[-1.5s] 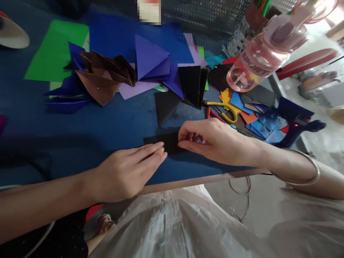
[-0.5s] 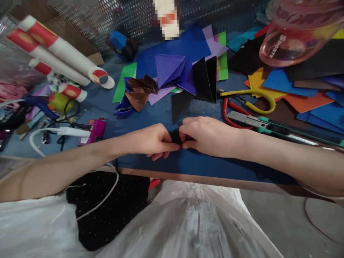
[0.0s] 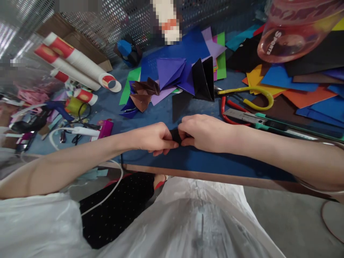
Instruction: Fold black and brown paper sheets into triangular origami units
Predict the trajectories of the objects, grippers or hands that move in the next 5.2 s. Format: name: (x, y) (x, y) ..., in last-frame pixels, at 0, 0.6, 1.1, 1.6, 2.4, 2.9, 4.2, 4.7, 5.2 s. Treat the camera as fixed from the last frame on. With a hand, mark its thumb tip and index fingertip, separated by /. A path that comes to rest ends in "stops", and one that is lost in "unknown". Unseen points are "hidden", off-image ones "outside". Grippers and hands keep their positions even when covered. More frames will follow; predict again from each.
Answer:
black origami paper sheet: (176, 135) (173, 138) (171, 138) (171, 138) (174, 137) (172, 138) (164, 134) (167, 127) (162, 122)
left hand: (177, 147)/(164, 154) (173, 149)/(157, 155) (167, 150)/(151, 157) (164, 151)/(146, 157) (178, 151)/(159, 156) (167, 152)/(149, 157) (162, 130)/(169, 124) (161, 125)/(169, 113) (156, 124)/(165, 116)
right hand: (185, 141)/(184, 141) (185, 142)/(185, 141) (185, 142)/(185, 141) (185, 142)/(184, 141) (185, 141)/(183, 141) (186, 141)/(185, 142) (171, 133)/(169, 137) (178, 130)/(181, 138) (177, 136)/(171, 136)

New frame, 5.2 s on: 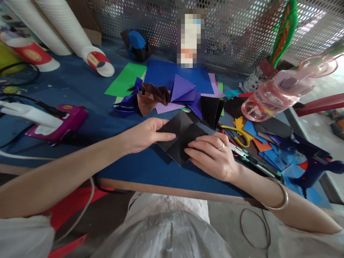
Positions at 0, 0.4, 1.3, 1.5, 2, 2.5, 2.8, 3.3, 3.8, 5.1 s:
left hand: (182, 140)/(186, 133) (180, 148)/(185, 134) (170, 138)/(183, 136) (171, 148)/(179, 155) (172, 163)/(176, 165) (170, 164)/(174, 166) (170, 163)/(173, 167) (169, 157)/(177, 161) (172, 162)/(180, 164) (166, 161)/(180, 161)
right hand: (192, 154)/(186, 153) (190, 153)/(187, 150) (191, 153)/(185, 156) (192, 155)/(186, 157) (188, 155)/(193, 157) (187, 150)/(194, 157) (187, 149)/(194, 156) (187, 148)/(194, 156) (187, 148)/(194, 155) (195, 151)/(193, 147)

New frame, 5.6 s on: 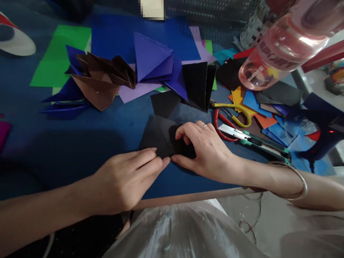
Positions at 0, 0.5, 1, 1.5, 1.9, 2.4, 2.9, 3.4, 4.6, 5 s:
left hand: (151, 170)/(167, 163) (150, 183)/(163, 171) (144, 186)/(159, 180) (153, 172)/(159, 175) (149, 191)/(168, 178) (145, 190)/(163, 180) (144, 189)/(163, 178) (156, 164)/(168, 157) (147, 175)/(164, 166) (150, 181)/(162, 173)
right hand: (174, 157)/(179, 142) (184, 152)/(180, 140) (194, 148)/(181, 140) (171, 157)/(178, 141) (174, 156)/(178, 141) (188, 149)/(180, 138) (193, 129)/(183, 121) (182, 143)/(173, 135) (177, 160)/(178, 160) (168, 148)/(174, 146)

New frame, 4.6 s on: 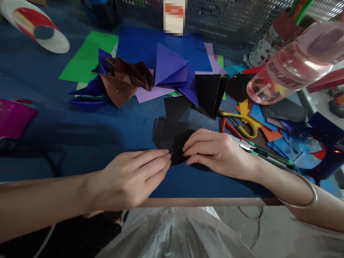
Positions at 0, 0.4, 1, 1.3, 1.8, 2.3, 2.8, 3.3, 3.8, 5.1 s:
black origami paper sheet: (174, 139) (169, 137) (170, 136) (170, 136) (171, 136) (172, 137) (169, 138) (170, 139) (172, 139) (179, 146)
left hand: (155, 172)/(170, 166) (157, 178)/(167, 172) (154, 158)/(175, 158) (159, 172)/(174, 168) (160, 169)/(169, 168) (155, 171)/(173, 170) (160, 173)/(170, 168) (157, 180)/(167, 173) (156, 177)/(166, 172) (167, 163)/(171, 158)
right hand: (185, 160)/(185, 161) (175, 148)/(182, 148) (176, 147)/(183, 147) (176, 147)/(183, 147) (177, 151)/(182, 144) (192, 142)/(184, 140) (180, 151)/(179, 144) (191, 145)/(181, 141) (190, 141)/(182, 131) (195, 149)/(181, 151)

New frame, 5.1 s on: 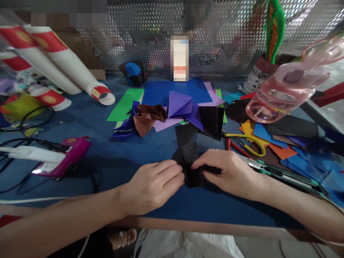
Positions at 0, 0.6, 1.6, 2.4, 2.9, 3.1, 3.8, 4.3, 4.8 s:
black origami paper sheet: (189, 165) (192, 171) (187, 167) (187, 165) (187, 166) (188, 167) (190, 166) (195, 173) (195, 169)
left hand: (180, 180)/(183, 177) (180, 197)/(187, 191) (180, 208)/(184, 197) (188, 204)/(189, 191) (187, 206)/(189, 192) (187, 206)/(190, 192) (188, 199)/(189, 191) (188, 196)/(182, 187) (184, 180)/(186, 177)
right hand: (204, 167)/(192, 170) (204, 192)/(202, 192) (195, 174)/(200, 179) (195, 176)/(199, 177) (198, 175)/(198, 169) (202, 174)/(198, 169) (202, 159)/(199, 153) (210, 163)/(199, 157) (225, 158)/(220, 152)

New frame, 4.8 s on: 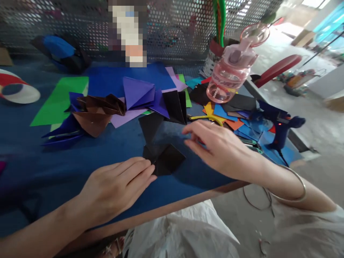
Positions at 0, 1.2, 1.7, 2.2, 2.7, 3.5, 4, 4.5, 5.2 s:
green and black utility knife: (250, 144) (244, 129) (236, 130) stops
left hand: (152, 173)/(155, 169) (152, 175)/(155, 171) (149, 174)/(153, 172) (142, 174)/(156, 168) (155, 194)/(160, 185) (156, 194)/(163, 182) (165, 200)/(167, 183) (163, 205)/(165, 187) (166, 210)/(164, 187)
right hand: (189, 142)/(185, 137) (207, 141)/(202, 136) (186, 148)/(166, 153) (177, 187)/(174, 177) (171, 173)/(175, 172) (168, 167)/(176, 166) (167, 168)/(174, 159) (171, 167)/(175, 158) (165, 174)/(172, 162)

